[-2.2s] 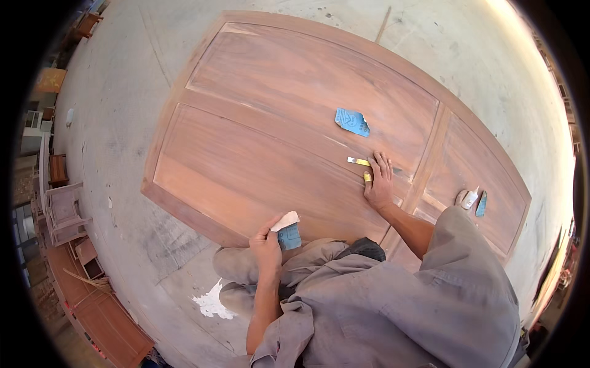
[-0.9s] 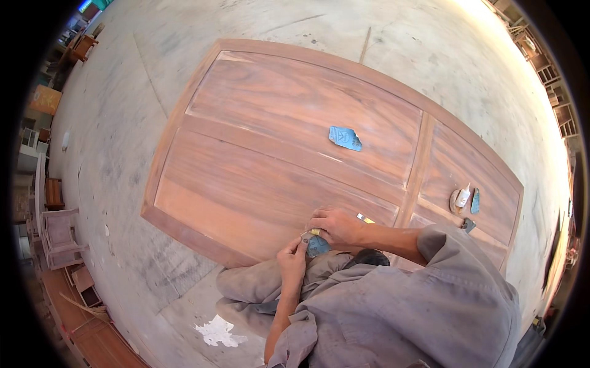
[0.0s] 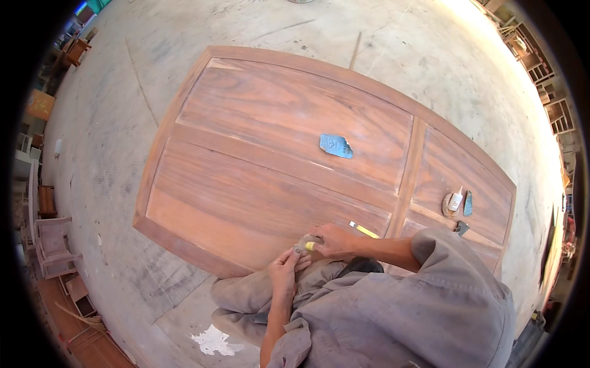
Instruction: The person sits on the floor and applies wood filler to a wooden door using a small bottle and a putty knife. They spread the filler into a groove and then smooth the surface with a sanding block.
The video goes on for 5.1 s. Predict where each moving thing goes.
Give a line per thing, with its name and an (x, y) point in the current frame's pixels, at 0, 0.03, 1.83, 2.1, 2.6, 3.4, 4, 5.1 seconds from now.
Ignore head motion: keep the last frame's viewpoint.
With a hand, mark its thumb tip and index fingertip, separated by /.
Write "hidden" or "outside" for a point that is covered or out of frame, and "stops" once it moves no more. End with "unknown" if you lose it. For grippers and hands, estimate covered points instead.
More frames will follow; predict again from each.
folded blue-backed sandpaper: (307, 245) (308, 243) (306, 155) (341, 168) (224, 130) (194, 130) (184, 137) (155, 210)
left hand: (296, 250)/(300, 246) (297, 249)/(300, 245) (192, 251)/(181, 244) (210, 209)/(194, 206) (213, 213)/(193, 211) (213, 207)/(196, 206) (214, 208)/(196, 206) (226, 205)/(207, 202)
right hand: (314, 246)/(305, 240) (314, 246)/(305, 239) (322, 161)/(319, 158) (343, 170)/(339, 168) (226, 132)/(225, 131) (194, 132)/(195, 128) (182, 137)/(184, 134) (157, 213)/(157, 209)

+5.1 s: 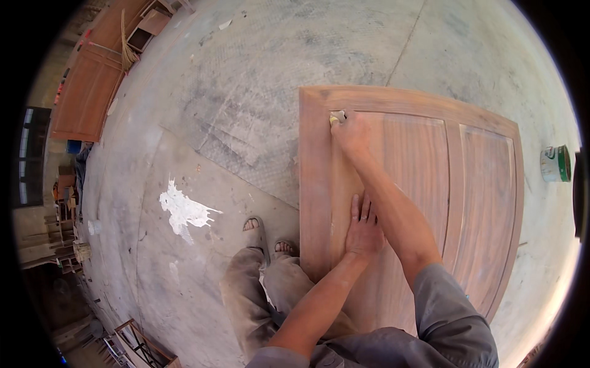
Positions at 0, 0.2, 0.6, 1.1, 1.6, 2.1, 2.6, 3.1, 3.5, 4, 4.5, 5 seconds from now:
folded blue-backed sandpaper: (338, 117) (339, 126) (336, 111) (337, 124) (336, 195) (335, 252) (338, 139) (342, 241) (337, 216) (345, 277) (354, 305) (362, 297)
left hand: (385, 225)/(381, 198) (384, 228)/(382, 202) (389, 224)/(383, 199) (389, 225)/(382, 202) (348, 282)/(356, 277) (311, 198)/(305, 195) (312, 200)/(306, 201) (312, 200)/(307, 202) (312, 199)/(298, 186) (336, 280)/(340, 269) (344, 307)/(354, 292) (350, 289)/(351, 284)
right hand: (337, 123)/(341, 118) (336, 123)/(341, 122) (337, 118)/(339, 117) (335, 130)/(340, 128) (336, 198)/(338, 193) (337, 249)/(337, 243) (337, 145)/(343, 142) (342, 244)/(348, 236) (339, 207)/(338, 207) (359, 266)/(354, 266) (376, 297)/(375, 290) (373, 296)/(366, 283)

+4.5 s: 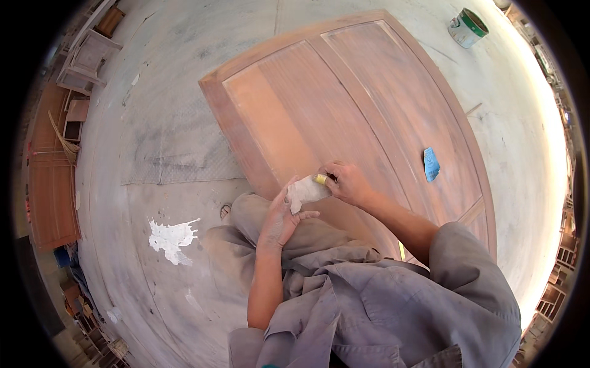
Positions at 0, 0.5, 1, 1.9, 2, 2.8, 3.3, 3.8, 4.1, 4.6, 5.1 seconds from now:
folded blue-backed sandpaper: (308, 191) (318, 189) (395, 178) (344, 105) (348, 118) (314, 96) (309, 138) (312, 189) (256, 101) (251, 109) (251, 127)
left hand: (294, 191)/(299, 179) (302, 187)/(303, 185) (249, 151)/(227, 150) (249, 152)/(229, 152) (247, 153)/(226, 152) (248, 150)/(228, 148) (243, 152)/(230, 151) (241, 151)/(234, 149) stops
right hand: (323, 176)/(319, 172) (322, 178)/(314, 176) (388, 182)/(397, 163) (336, 111)/(342, 94) (338, 126)/(344, 108) (305, 114)/(308, 94) (305, 157)/(300, 135) (315, 202)/(301, 187) (259, 121)/(248, 108) (245, 126)/(242, 107) (248, 139)/(238, 126)

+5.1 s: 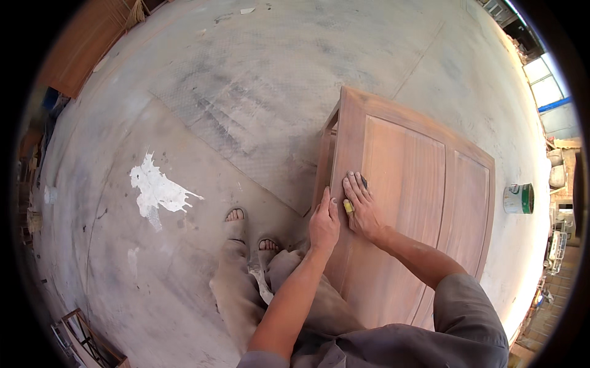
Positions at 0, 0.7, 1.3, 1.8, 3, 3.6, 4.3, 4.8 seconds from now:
folded blue-backed sandpaper: (360, 185) (339, 233) (418, 141) (388, 130) (433, 207) (369, 113) (368, 100) (346, 109)
left hand: (333, 201)/(326, 187) (297, 190)/(297, 184) (332, 186)/(320, 192) (328, 186)/(316, 194) (328, 185)/(317, 195) (331, 187)/(319, 195) stops
right hand: (346, 193)/(347, 172) (331, 257)/(328, 232) (414, 150)/(413, 136) (381, 140)/(383, 127) (421, 215)/(429, 200) (360, 122)/(364, 107) (348, 105)/(354, 90) (336, 124)/(337, 105)

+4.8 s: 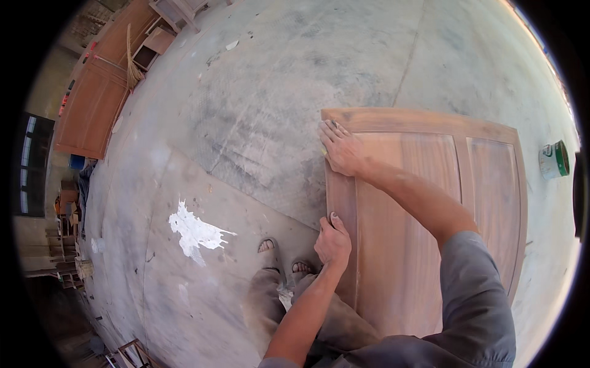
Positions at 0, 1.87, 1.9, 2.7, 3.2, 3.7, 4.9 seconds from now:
folded blue-backed sandpaper: (330, 132) (372, 220) (371, 204) (417, 209) (446, 154) hidden (472, 221)
right hand: (324, 151)/(320, 130) (362, 219)/(365, 196) (360, 217)/(363, 194) (399, 227)/(413, 206) (433, 158)/(446, 144) (451, 216)/(467, 207) (462, 231)/(471, 212)

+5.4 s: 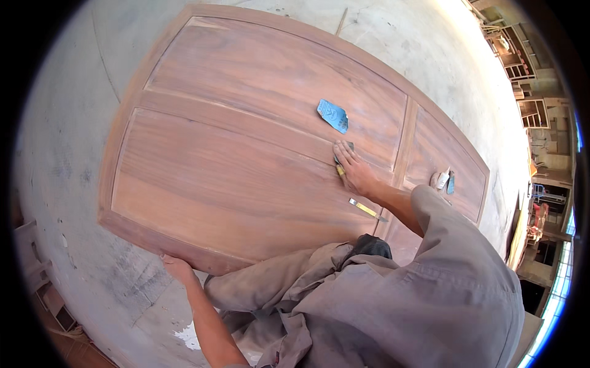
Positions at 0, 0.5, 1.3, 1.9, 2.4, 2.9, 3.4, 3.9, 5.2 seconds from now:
folded blue-backed sandpaper: (345, 151) (294, 236) (190, 281) (201, 321) (200, 323) (199, 319) (200, 322) (202, 318) (216, 318)
yellow-handled putty knife: (366, 210) (366, 210) (366, 210) (366, 210) (366, 210) (366, 210) (366, 210) (350, 175) (234, 116)
small white glue bottle: (442, 179) (442, 179) (441, 174) (285, 100) (254, 93) stops
small round brown filler dish: (437, 182) (437, 182) (433, 175) (290, 111) (260, 103) stops
left hand: (162, 254)/(163, 254) (289, 240)/(283, 226) (194, 289)/(192, 288) (209, 326)/(209, 326) (207, 329)/(205, 327) (205, 325)/(203, 323) (206, 327)/(207, 327) (209, 323)/(208, 323) (222, 325)/(218, 321)
right hand: (340, 167)/(336, 146) (307, 230)/(298, 224) (426, 186)/(429, 182) (303, 127)/(301, 120) (294, 121)/(298, 99) (300, 136)/(311, 111) (348, 188)/(349, 170) (351, 183)/(350, 174) (240, 116)/(233, 95)

